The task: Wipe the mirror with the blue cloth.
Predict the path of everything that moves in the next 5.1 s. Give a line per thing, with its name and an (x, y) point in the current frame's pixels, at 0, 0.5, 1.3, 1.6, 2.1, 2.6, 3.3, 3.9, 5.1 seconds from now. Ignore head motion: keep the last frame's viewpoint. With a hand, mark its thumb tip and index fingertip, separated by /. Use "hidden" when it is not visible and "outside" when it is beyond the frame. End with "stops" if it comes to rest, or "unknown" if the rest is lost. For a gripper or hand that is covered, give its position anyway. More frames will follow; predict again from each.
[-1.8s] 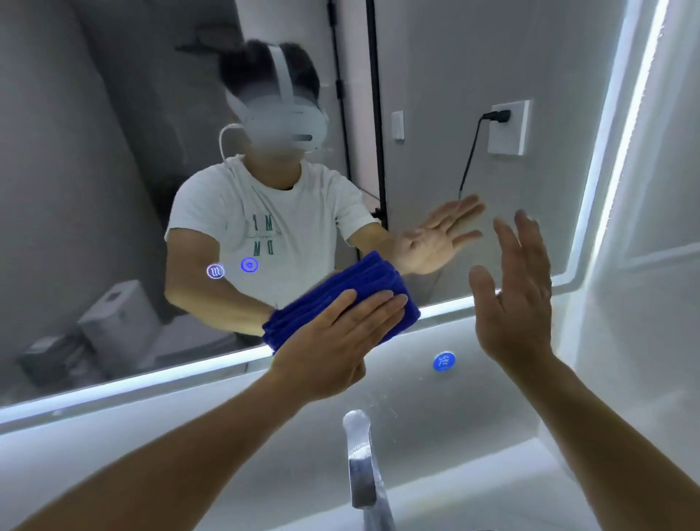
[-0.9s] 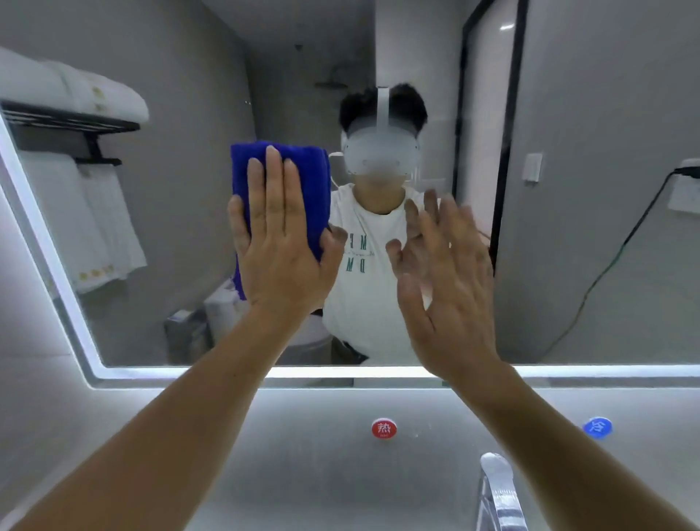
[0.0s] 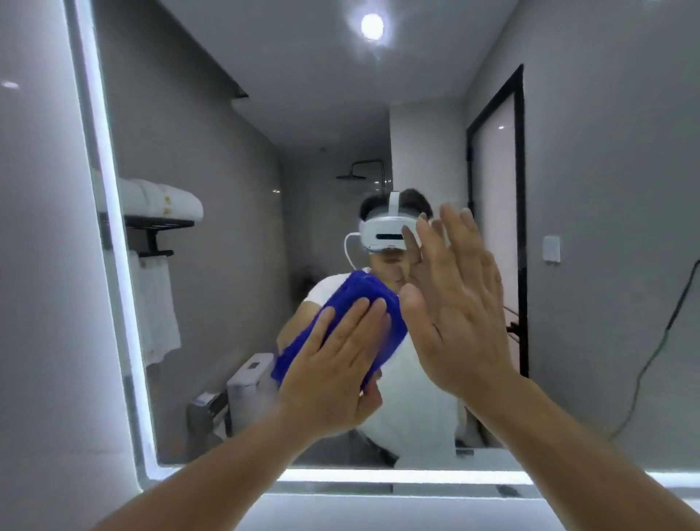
blue cloth: (345, 328) (371, 103) (398, 112) (438, 279) (415, 82) (439, 6) outside (478, 73) outside
left hand: (371, 367)/(381, 311) (409, 133)/(387, 52) (434, 129)/(412, 54) (460, 323)/(478, 258) (450, 100)/(443, 22) (460, 7)/outside outside (512, 94)/(523, 16) outside
right hand: (414, 281)/(426, 216) (493, 240)/(501, 174) (632, 251)/(639, 180) (616, 253)/(613, 187) (623, 193)/(619, 128) (587, 101)/(583, 26) outside outside outside

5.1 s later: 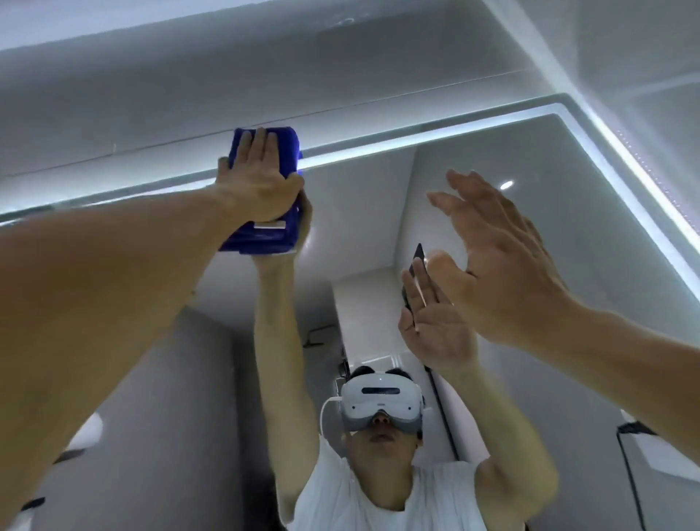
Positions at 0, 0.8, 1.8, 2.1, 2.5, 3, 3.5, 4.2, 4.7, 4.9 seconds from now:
blue cloth: (262, 188) outside outside outside outside outside outside outside (58, 414) outside
left hand: (292, 175)/(265, 138) outside outside outside/(113, 526) outside outside outside outside (112, 425)/(75, 359) outside
right hand: (437, 249)/(427, 183) (409, 402)/(399, 324) outside/(320, 474) outside outside outside outside outside outside outside/(127, 511)

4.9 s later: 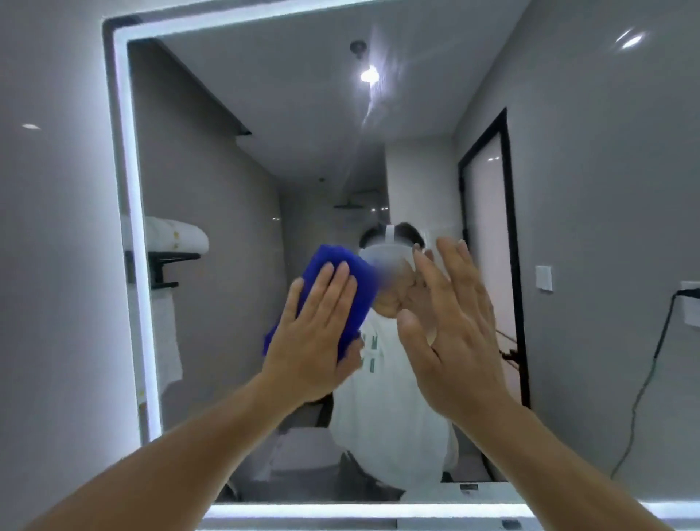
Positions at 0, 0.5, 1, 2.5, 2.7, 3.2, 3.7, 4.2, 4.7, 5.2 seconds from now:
blue cloth: (326, 304) (332, 159) (347, 154) (361, 98) (368, 133) (291, 100) (238, 49) (255, 226) (226, 53) (257, 306)
left hand: (358, 333)/(348, 277) (340, 185)/(344, 122) (374, 174)/(368, 108) (391, 109)/(378, 37) (384, 159)/(399, 100) (312, 113)/(296, 42) (261, 51)/outside (283, 262)/(274, 199) (258, 53)/outside (285, 347)/(281, 288)
right hand: (408, 310)/(418, 245) (412, 235)/(411, 173) (427, 165)/(437, 104) (421, 88)/(425, 18) (380, 87)/(383, 16) (342, 112)/(344, 41) (321, 118)/(322, 46) (311, 138)/(313, 76) (317, 157)/(313, 99) (288, 214)/(291, 160)

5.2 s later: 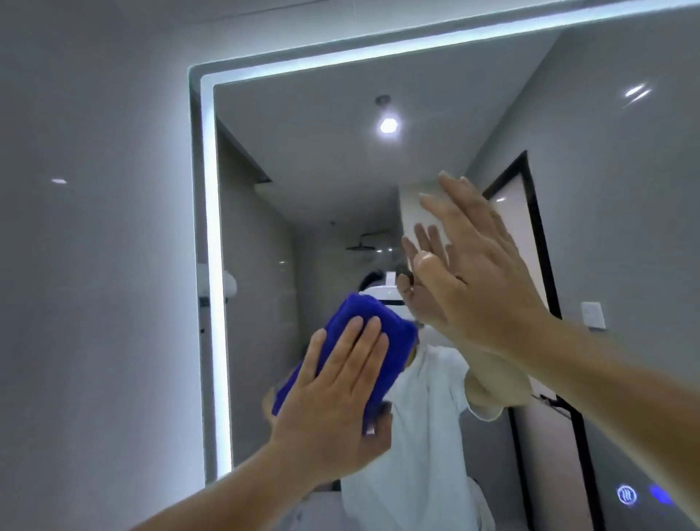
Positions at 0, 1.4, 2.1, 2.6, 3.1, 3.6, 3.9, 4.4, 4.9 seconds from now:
blue cloth: (350, 359) outside outside (246, 327) (252, 393) (240, 197) (232, 124) (212, 93) (242, 108)
left hand: (385, 409)/(381, 337) outside outside (274, 357)/(257, 295) (240, 423)/(289, 388) (234, 233)/(265, 172) (240, 153)/(241, 77) (238, 91)/(198, 36) (267, 119)/(247, 51)
right hand: (425, 250)/(419, 192) (453, 444)/(443, 366) (383, 469)/(383, 395) (312, 412)/(320, 344) (288, 387)/(293, 320) (244, 289)/(243, 227) (265, 272)/(264, 225) (262, 166)/(260, 107) (311, 138)/(309, 74)

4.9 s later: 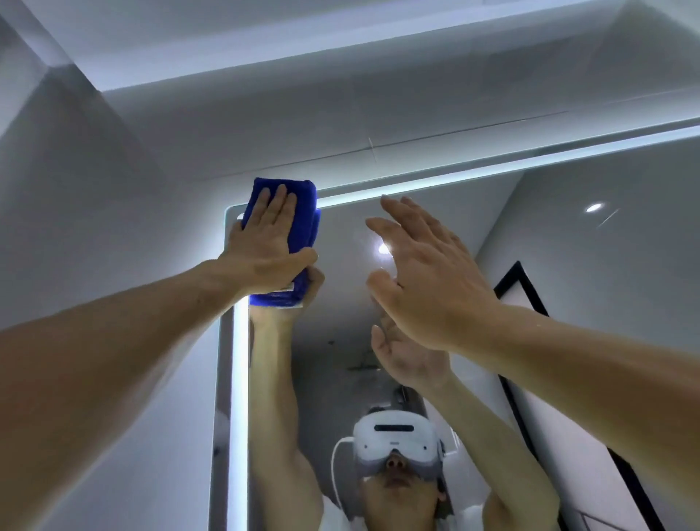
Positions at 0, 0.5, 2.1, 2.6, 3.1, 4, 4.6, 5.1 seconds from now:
blue cloth: (279, 239) (336, 293) hidden (392, 219) (555, 185) outside outside outside
left hand: (305, 247)/(286, 191) (343, 300)/(348, 249) unknown
right hand: (369, 264)/(363, 206) (387, 275)/(374, 216) unknown

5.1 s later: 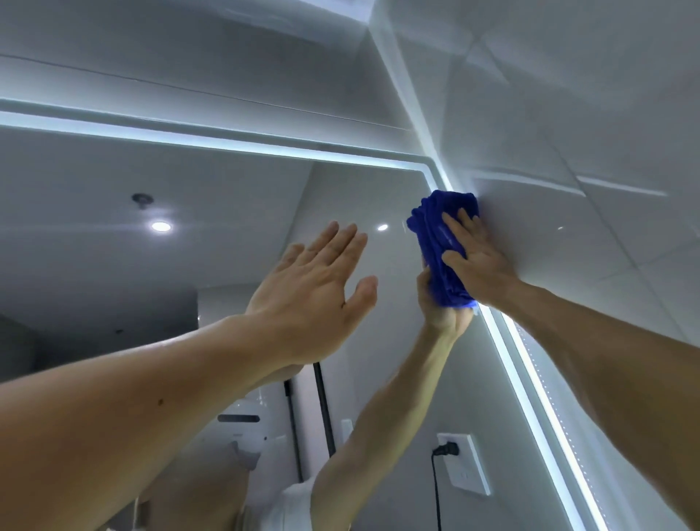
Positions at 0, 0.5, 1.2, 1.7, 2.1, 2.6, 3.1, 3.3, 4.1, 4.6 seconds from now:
blue cloth: (448, 246) (395, 255) (142, 261) outside outside hidden hidden hidden hidden outside
left hand: (374, 275)/(366, 224) (312, 278)/(308, 223) outside unknown
right hand: (446, 251)/(446, 214) (384, 253)/(392, 211) (99, 268)/(120, 203) outside unknown

